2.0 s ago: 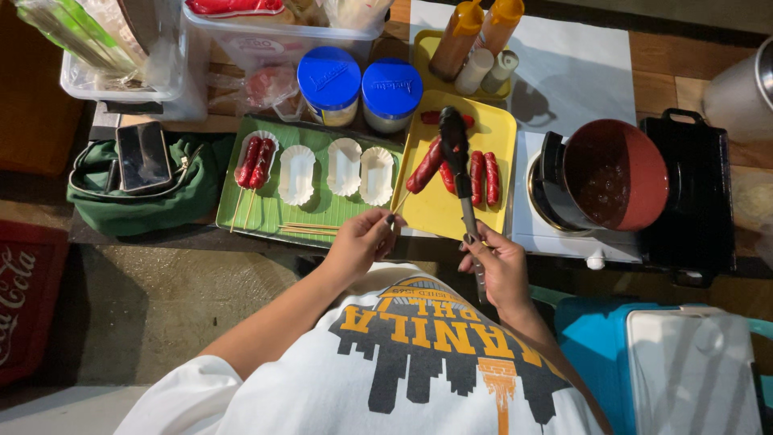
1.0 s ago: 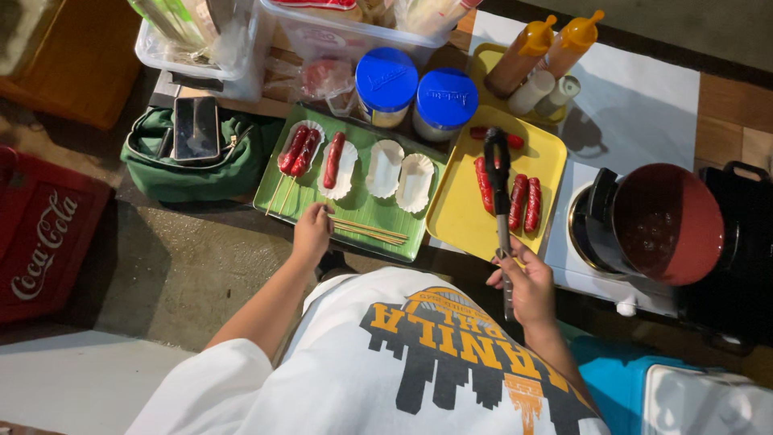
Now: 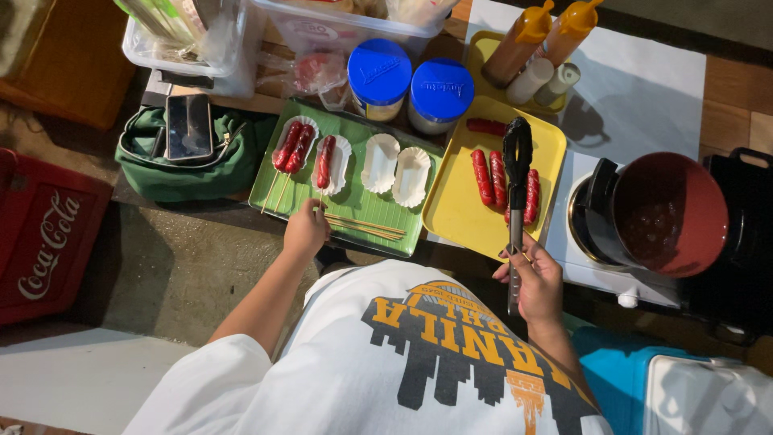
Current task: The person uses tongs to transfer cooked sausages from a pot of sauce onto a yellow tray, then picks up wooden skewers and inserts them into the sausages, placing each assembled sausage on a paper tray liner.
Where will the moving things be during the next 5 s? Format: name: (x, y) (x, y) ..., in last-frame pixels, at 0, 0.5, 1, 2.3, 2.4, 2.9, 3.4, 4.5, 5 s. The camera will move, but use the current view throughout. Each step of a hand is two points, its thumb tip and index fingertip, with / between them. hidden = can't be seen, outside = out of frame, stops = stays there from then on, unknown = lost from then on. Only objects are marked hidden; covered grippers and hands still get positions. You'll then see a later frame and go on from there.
black-tipped metal tongs: (517, 211) (523, 210) (537, 217) (503, 214) (503, 214) (506, 225) (511, 207) (493, 211) (490, 213)
red sausage: (482, 176) (482, 176) (482, 176) (482, 176) (482, 176) (477, 169) (520, 126) (497, 128) (485, 132)
wooden skewer: hidden hidden hidden (375, 155) (379, 149) (408, 162) (456, 203) (447, 198) (441, 198)
left hand: (322, 211)/(325, 208) (324, 210)/(314, 207) (363, 226)/(369, 218) (359, 215)/(371, 205) (362, 218)/(374, 207) (380, 234)/(395, 203) (415, 250)/(428, 235) (418, 238)/(431, 223) (419, 230)/(434, 216)
right hand: (514, 251)/(512, 230) (520, 253)/(518, 232) (528, 257)/(525, 237) (508, 247)/(530, 229) (508, 248)/(528, 238) (515, 250)/(507, 241) (512, 238)/(495, 220) (491, 245)/(481, 226) (488, 257)/(482, 231)

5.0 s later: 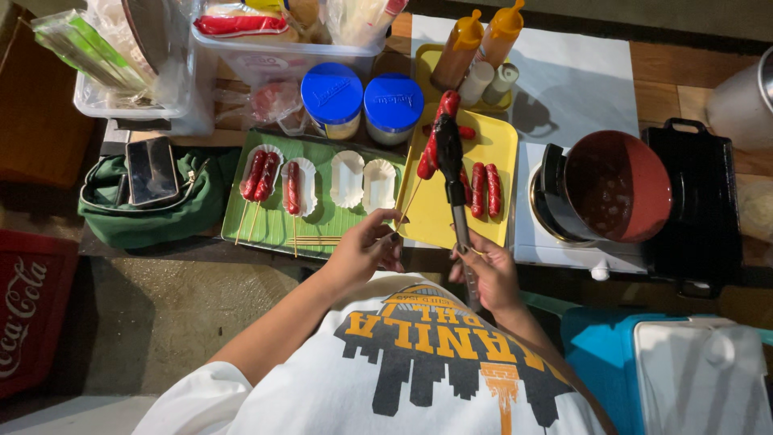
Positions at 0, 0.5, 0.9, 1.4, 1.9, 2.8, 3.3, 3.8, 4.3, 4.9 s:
black-tipped metal tongs: (458, 210) (485, 186) (476, 197) (465, 199) (469, 190) (448, 194) (463, 201) (462, 199) (491, 195) (474, 213)
red sausage: (437, 134) (448, 150) (439, 159) (416, 159) (324, 169) (386, 172) (412, 173) (409, 175) (385, 170) (308, 189)
wooden skewer: (409, 203) (419, 207) (415, 210) (393, 214) (323, 214) (365, 213) (390, 210) (387, 212) (367, 211) (308, 223)
left hand: (393, 236)/(405, 221) (394, 242)/(407, 228) (397, 240)/(408, 227) (386, 238)/(396, 223) (332, 237)/(334, 220) (358, 242)/(365, 224) (374, 239)/(384, 224) (374, 240)/(384, 225) (361, 239)/(369, 225) (314, 242)/(314, 231)
right hand: (463, 252)/(454, 229) (491, 225)/(480, 212) (480, 235)/(474, 217) (470, 237)/(462, 218) (476, 226)/(462, 207) (464, 232)/(466, 207) (473, 240)/(475, 217) (472, 239)/(479, 214) (491, 236)/(501, 216) (480, 237)/(476, 232)

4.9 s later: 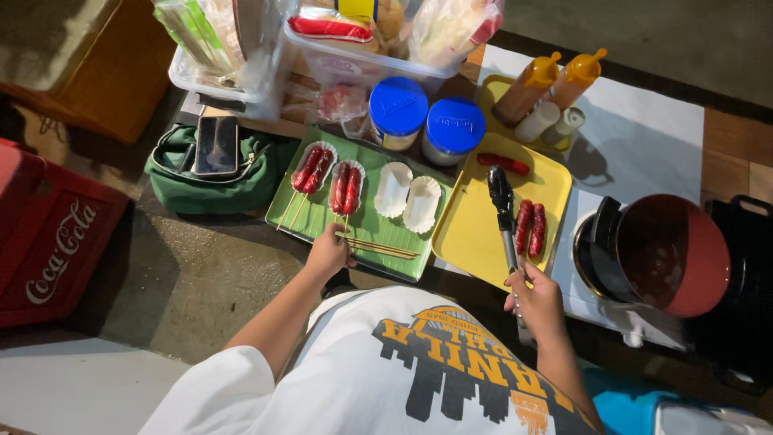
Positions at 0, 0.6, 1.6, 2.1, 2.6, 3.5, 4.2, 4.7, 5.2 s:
black-tipped metal tongs: (510, 248) (493, 257) (528, 240) (521, 254) (525, 261) (517, 233) (525, 230) (525, 230) (518, 231)
red sausage: (506, 211) (506, 211) (506, 211) (506, 211) (502, 204) (514, 152) (529, 152) (536, 148) (527, 150)
wooden skewer: hidden hidden hidden hidden (395, 191) (412, 219) (366, 243) (479, 217) (476, 219)
left hand: (345, 242)/(346, 231) (339, 242)/(341, 232) (344, 244)/(343, 230) (364, 250)/(365, 248) (378, 225)/(385, 215) (410, 231)/(416, 224) (410, 274)/(426, 274) (442, 259)/(465, 254) (442, 259)/(465, 255)
right hand: (511, 273)/(508, 268) (503, 278)/(505, 253) (539, 267)/(519, 253) (521, 295)/(545, 267) (528, 290)/(531, 265) (519, 268)/(505, 240) (526, 267)/(511, 238) (520, 265)/(511, 237) (510, 269)/(504, 240)

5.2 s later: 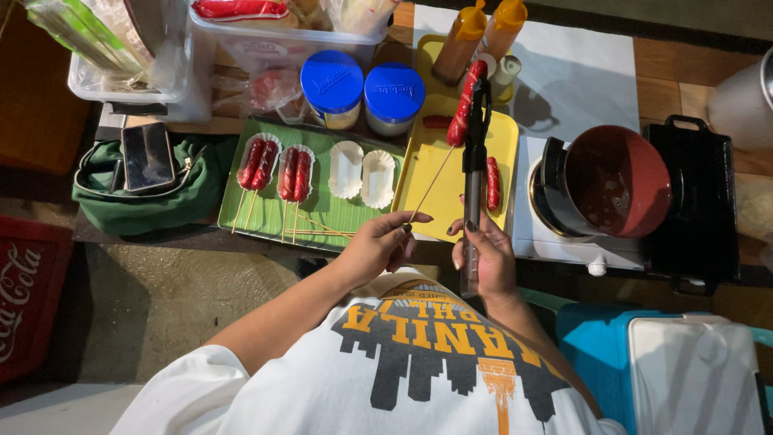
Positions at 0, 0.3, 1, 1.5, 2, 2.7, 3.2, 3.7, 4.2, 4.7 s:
black-tipped metal tongs: (473, 187) (462, 195) (477, 177) (468, 183) (452, 193) (451, 188) (455, 194) (466, 199) (466, 197) (484, 193)
red sausage: (466, 104) (449, 113) (445, 141) (432, 150) (413, 163) (414, 154) (348, 155) (335, 167) stops
wooden skewer: (431, 184) (418, 188) (408, 189) (402, 191) (389, 198) (388, 187) (341, 196) (331, 199) (334, 198) (326, 208)
left hand: (405, 230)/(428, 221) (403, 221)/(424, 212) (387, 217)/(406, 201) (384, 216)/(405, 203) (384, 212)/(404, 202) (383, 205)/(395, 211) (346, 215)/(353, 214) (337, 211)/(344, 212) (336, 213)/(343, 213) (330, 216)/(324, 212)
right hand: (471, 226)/(463, 199) (459, 238)/(453, 207) (477, 224)/(466, 195) (468, 228)/(464, 200) (457, 239)/(452, 210) (451, 228)/(444, 207) (453, 230)/(450, 206) (465, 237)/(464, 209) (464, 235)/(463, 208) (478, 230)/(480, 203)

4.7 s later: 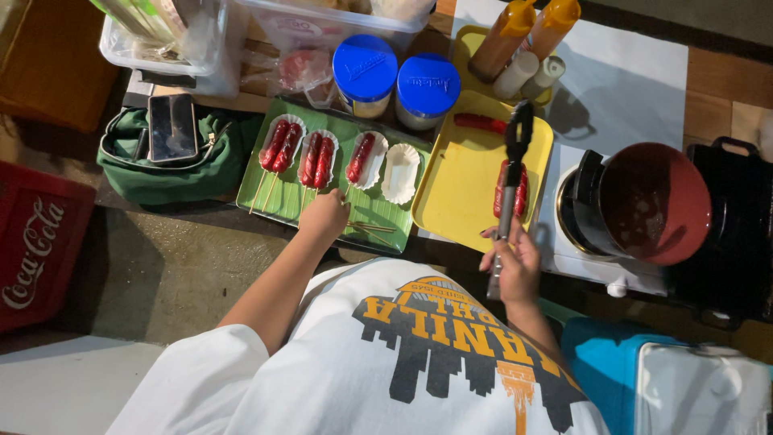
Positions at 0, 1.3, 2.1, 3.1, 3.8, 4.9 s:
black-tipped metal tongs: (508, 199) (505, 234) (496, 224) (506, 198) (503, 197) (500, 200)
red sausage: (501, 188) (486, 187) (477, 154) (528, 114) (522, 115) (515, 117)
wooden skewer: hidden (376, 229) (373, 190) (460, 178) (465, 206) (466, 194)
left hand: (347, 204)/(341, 199) (360, 221)/(361, 216) (372, 206)/(371, 197) (420, 238)/(447, 216) (432, 245)/(457, 226) (433, 237)/(457, 215)
right hand: (498, 237)/(504, 209) (507, 265)/(519, 238) (514, 257)/(481, 236) (510, 232)/(490, 200) (503, 233)/(485, 202) (494, 242)/(482, 210)

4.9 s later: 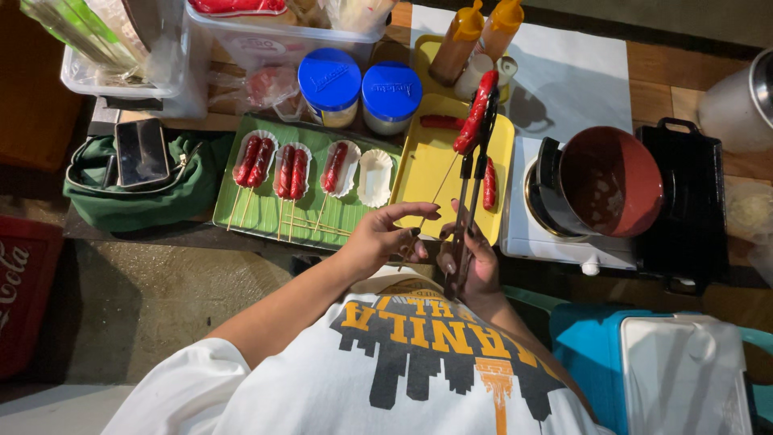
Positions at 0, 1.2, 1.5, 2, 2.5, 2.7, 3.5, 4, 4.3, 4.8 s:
black-tipped metal tongs: (471, 193) (475, 181) (468, 184) (455, 193) (435, 193) (448, 193) (443, 203) (408, 199) (405, 201) (421, 198)
red sausage: (475, 112) (445, 148) (434, 154) (421, 162) (378, 162) (357, 163) (350, 170) (363, 176) (360, 177) (347, 174)
wooden skewer: (438, 190) (411, 191) (404, 192) (392, 200) (362, 208) (344, 205) (339, 208) (351, 209) (349, 209) (338, 207)
left hand: (412, 234)/(432, 211) (381, 233)/(406, 207) (378, 226)/(404, 202) (378, 216)/(386, 200) (354, 223)/(363, 217) (340, 218)/(345, 210) (336, 223)/(339, 215) (347, 228)/(351, 218) (346, 226)/(350, 217) (335, 220)/(337, 212)
right hand: (470, 233)/(456, 205) (474, 225)/(465, 204) (472, 232)/(464, 205) (461, 234)/(452, 207) (439, 231)/(443, 205) (447, 229)/(451, 204) (452, 237)/(448, 215) (422, 225)/(414, 205) (418, 229)/(412, 208) (425, 227)/(422, 209)

